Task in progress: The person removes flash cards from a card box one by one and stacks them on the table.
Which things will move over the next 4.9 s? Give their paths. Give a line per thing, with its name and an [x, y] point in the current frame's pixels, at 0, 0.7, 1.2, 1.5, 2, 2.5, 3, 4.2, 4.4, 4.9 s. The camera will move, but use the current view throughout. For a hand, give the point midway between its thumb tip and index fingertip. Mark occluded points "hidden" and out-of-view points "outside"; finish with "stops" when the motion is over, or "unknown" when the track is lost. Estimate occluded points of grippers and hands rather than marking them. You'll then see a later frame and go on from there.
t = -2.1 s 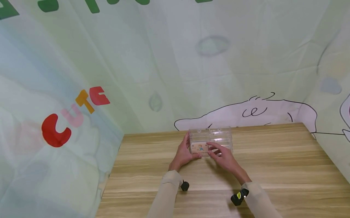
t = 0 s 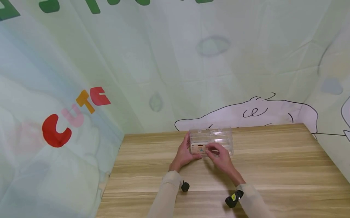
peach "play football" flash card: [200, 150] [199, 151] [201, 150] [202, 150] [207, 148] [219, 154] [228, 168] [231, 177] stops
right hand: [199, 149] [199, 147] [200, 146] [202, 145] [209, 143] [219, 147] [227, 158] [226, 171] stops

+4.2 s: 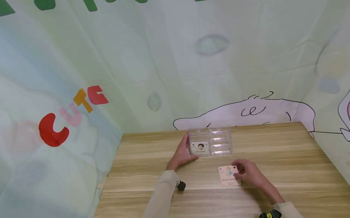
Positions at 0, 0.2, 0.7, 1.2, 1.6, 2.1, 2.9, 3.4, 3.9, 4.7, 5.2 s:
right hand: [225, 170] [225, 169] [225, 169] [226, 170] [226, 170] [225, 168] [213, 154] [203, 148] [201, 148] stops

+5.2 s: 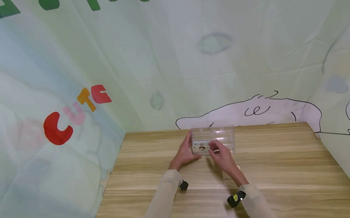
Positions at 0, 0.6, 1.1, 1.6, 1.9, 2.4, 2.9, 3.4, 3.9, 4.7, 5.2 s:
cream "throat" flash card: [201, 150] [201, 149] [202, 148] [203, 148] [205, 147] [217, 150] [226, 159] [230, 168] [231, 172] stops
right hand: [202, 147] [201, 148] [201, 147] [203, 145] [206, 144] [217, 145] [225, 152] [229, 161] [230, 166] stops

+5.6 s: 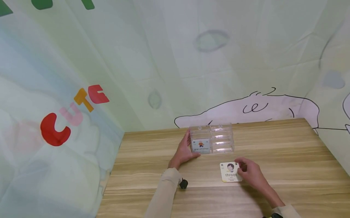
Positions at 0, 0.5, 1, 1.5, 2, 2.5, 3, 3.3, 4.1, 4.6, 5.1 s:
right hand: [229, 165] [230, 165] [230, 165] [229, 165] [228, 165] [229, 165] [229, 166] [229, 165] [218, 154] [207, 149] [202, 146]

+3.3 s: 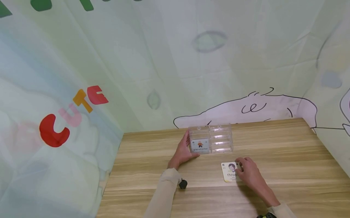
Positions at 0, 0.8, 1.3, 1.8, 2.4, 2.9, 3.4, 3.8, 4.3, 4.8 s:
right hand: [228, 165] [217, 154] [207, 149] [201, 146] [201, 146] stops

